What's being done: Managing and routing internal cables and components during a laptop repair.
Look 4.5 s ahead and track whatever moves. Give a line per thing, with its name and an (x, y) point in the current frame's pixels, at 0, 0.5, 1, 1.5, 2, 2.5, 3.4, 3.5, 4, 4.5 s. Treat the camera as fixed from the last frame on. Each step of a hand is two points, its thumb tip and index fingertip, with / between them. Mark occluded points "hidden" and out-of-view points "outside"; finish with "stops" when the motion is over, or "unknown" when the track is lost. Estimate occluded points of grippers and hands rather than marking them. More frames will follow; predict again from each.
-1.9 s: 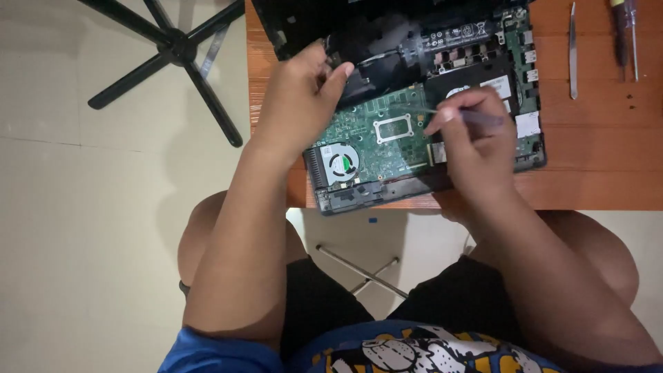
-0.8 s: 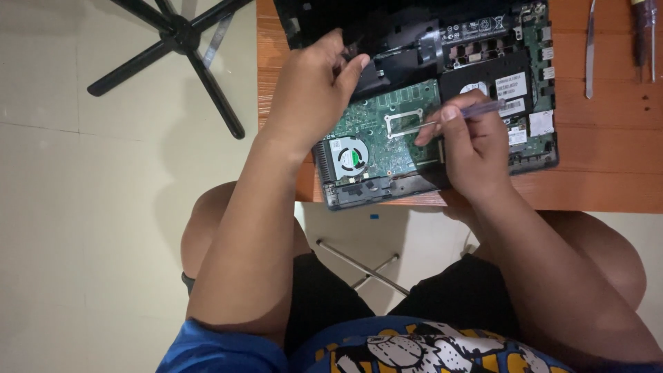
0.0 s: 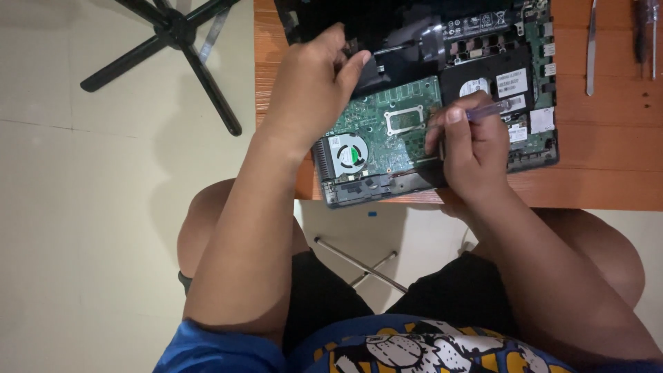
clear purple-handled screwdriver: (458, 117) (459, 125) (433, 129) (423, 121) (456, 97) (449, 104) (440, 117) (437, 110) (428, 87) (549, 55)
black plastic insulating sheet: (392, 48) (400, 88) (344, 101) (344, 101) (401, 92) (402, 79) (404, 78) (403, 75) stops
left hand: (365, 56)/(348, 67) (387, 79)/(393, 28) (477, 143)/(484, 124) (468, 145)/(430, 115) (385, 97)/(380, 82) (384, 85)/(377, 77) (389, 84)/(379, 75) (390, 83)/(375, 87) (388, 84)/(378, 81) (387, 81)/(380, 75)
right hand: (454, 110)/(446, 119) (446, 120)/(439, 130) (433, 138)/(424, 129) (430, 135)/(434, 137) (449, 97)/(442, 96) (445, 106)/(448, 96) (438, 131)/(463, 99) (436, 125)/(469, 94) (432, 118)/(471, 80) (561, 56)/(617, 28)

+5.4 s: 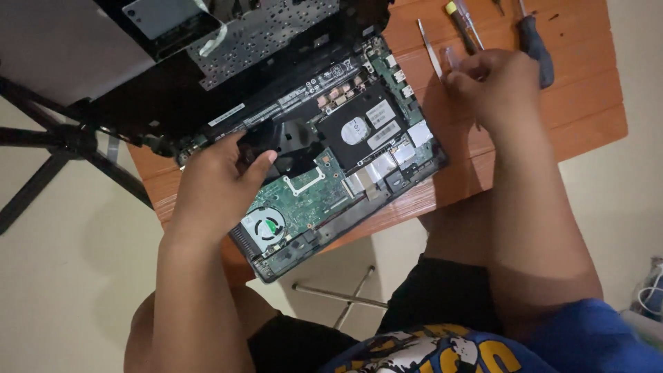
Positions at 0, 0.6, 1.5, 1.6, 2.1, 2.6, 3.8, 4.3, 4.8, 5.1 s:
clear purple-handled screwdriver: (460, 83) (438, 97) stops
black screwdriver with yellow cap: (465, 33) (463, 39) (338, 144) (331, 150) (320, 169) (321, 172) (303, 184) stops
black plastic insulating sheet: (282, 145) (283, 146) (285, 141) (285, 141) (283, 137) (283, 140) (275, 180) stops
left hand: (268, 156)/(263, 146) (268, 157)/(256, 144) (271, 154)/(260, 148) (271, 154)/(257, 150) (270, 151)/(258, 144) (270, 152)/(259, 148) (309, 170)/(308, 167) (327, 183)/(311, 174) (330, 188)/(318, 180) (331, 187)/(317, 180)
right hand: (452, 75)/(457, 77) (465, 52)/(470, 51) (333, 159)/(333, 156) (328, 162)/(324, 161) (317, 181)/(317, 177) (318, 182)/(318, 178) (321, 184)/(330, 179) (304, 181)/(316, 179) (309, 192)/(324, 182) (311, 190)/(307, 180)

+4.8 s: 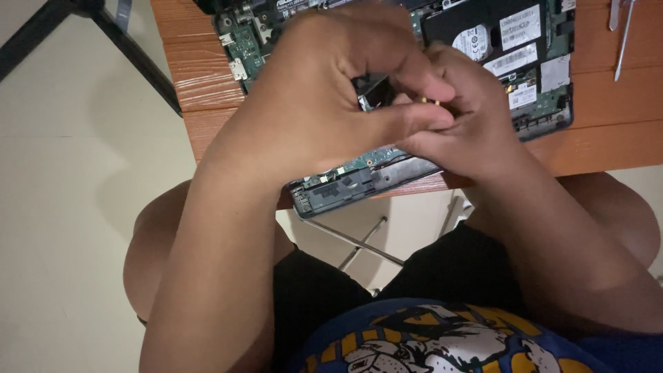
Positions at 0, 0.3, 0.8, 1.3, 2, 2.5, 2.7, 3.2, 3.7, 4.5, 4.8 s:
black screwdriver with yellow cap: (423, 103) (423, 104) (424, 104) (428, 105) (425, 105) (427, 102) (420, 99) (421, 104) (424, 108) (363, 47) (383, 65)
left hand: (456, 121)/(447, 103) (457, 121)/(445, 103) (455, 121)/(435, 103) (458, 123)/(447, 98) (457, 124)/(439, 99) (456, 119)/(449, 102) (443, 111)/(446, 98) (454, 120)/(444, 105) (454, 131)/(445, 109) (415, 58)/(413, 37) (374, 21)/(370, 24)
right hand: (389, 121)/(415, 112) (404, 118)/(393, 104) (389, 128)/(395, 107) (387, 115)/(404, 111) (385, 130)/(414, 108) (393, 114)/(414, 120) (405, 117)/(395, 113) (400, 131)/(397, 111) (403, 123)/(410, 126) (409, 116)/(414, 128) (414, 132)/(428, 140)

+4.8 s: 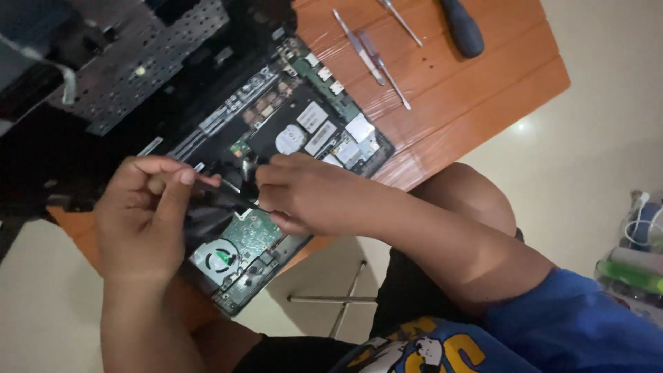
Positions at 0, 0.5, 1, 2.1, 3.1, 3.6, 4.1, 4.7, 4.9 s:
black screwdriver with yellow cap: (212, 188) (201, 182) (202, 183) (219, 177) (308, 54) (283, 105) (228, 175) (244, 153) (244, 153)
black plastic insulating sheet: (215, 202) (215, 202) (215, 202) (215, 202) (166, 151) (159, 143) (140, 161) (111, 196) (113, 191)
left hand: (187, 168)/(187, 171) (189, 168)/(186, 170) (192, 171)/(188, 175) (202, 170)/(189, 178) (165, 162)/(149, 162) (164, 156)/(132, 172) outside (84, 232)/(85, 230) (110, 232)/(101, 216)
right hand: (270, 212)/(282, 213) (314, 159)/(312, 146) (438, 43)/(441, 61) (245, 183)/(248, 174) (313, 38)/(319, 54) (282, 125)/(279, 126) (225, 176)/(205, 167) (242, 145)/(241, 151) (241, 146)/(246, 153)

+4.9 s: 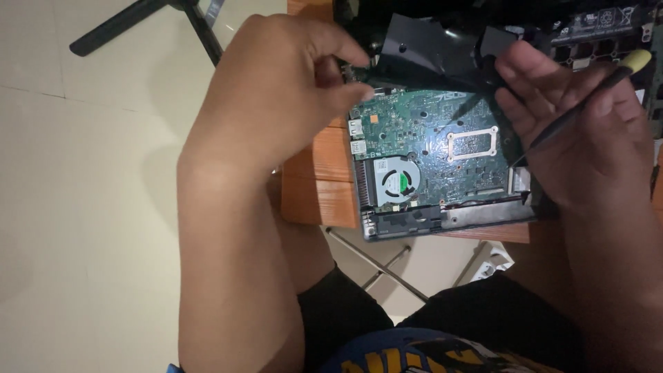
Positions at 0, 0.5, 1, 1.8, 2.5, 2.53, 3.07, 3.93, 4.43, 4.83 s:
black screwdriver with yellow cap: (576, 108) (583, 112) (577, 116) (405, 128) (394, 153) (394, 152) (404, 150) (409, 147) (452, 103) (418, 89)
black plastic insulating sheet: (443, 54) (461, 54) (461, 56) (459, 44) (410, 125) (418, 134) (418, 134) (418, 134) (491, 114) (474, 108)
left hand: (364, 90)/(367, 67) (392, 67)/(374, 78) (386, 56)/(368, 78) (383, 61)/(351, 89) (391, 76)/(383, 79) (401, 100)/(393, 90) (419, 172)/(405, 170) (416, 174)/(403, 171) (427, 118)/(425, 76) (389, 34)/(365, 63)
right hand: (596, 100)/(568, 108) (600, 105)/(571, 102) (592, 109)/(559, 97) (395, 128)/(393, 130) (379, 156)/(374, 158) (380, 156)/(379, 155) (383, 144)/(392, 151) (381, 146)/(408, 146) (412, 126)/(415, 114) (396, 98)/(400, 86)

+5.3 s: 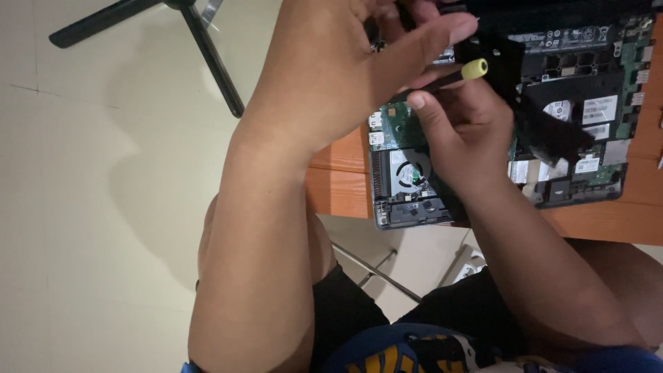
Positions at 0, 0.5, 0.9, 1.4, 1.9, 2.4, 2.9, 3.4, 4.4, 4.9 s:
black screwdriver with yellow cap: (435, 85) (433, 68) (432, 75) (431, 61) (426, 74) (428, 80) (428, 80) (428, 80) (517, 36) (577, 37)
left hand: (468, 28)/(442, 23) (465, 86)/(461, 67) (458, 84)/(456, 77) (452, 69)/(451, 65) (444, 81)/(448, 78) (451, 86)/(451, 81) (449, 88)/(457, 82) (442, 88)/(464, 83) (466, 57)/(481, 9) (477, 76)/(495, 50)
right hand: (414, 96)/(418, 89) (411, 90)/(419, 80) (406, 94)/(409, 89) (409, 89)/(413, 91) (407, 91)/(425, 104) (410, 95)/(437, 113) (411, 92)/(428, 108) (409, 92)/(417, 100) (480, 61)/(477, 57) (574, 42)/(561, 30)

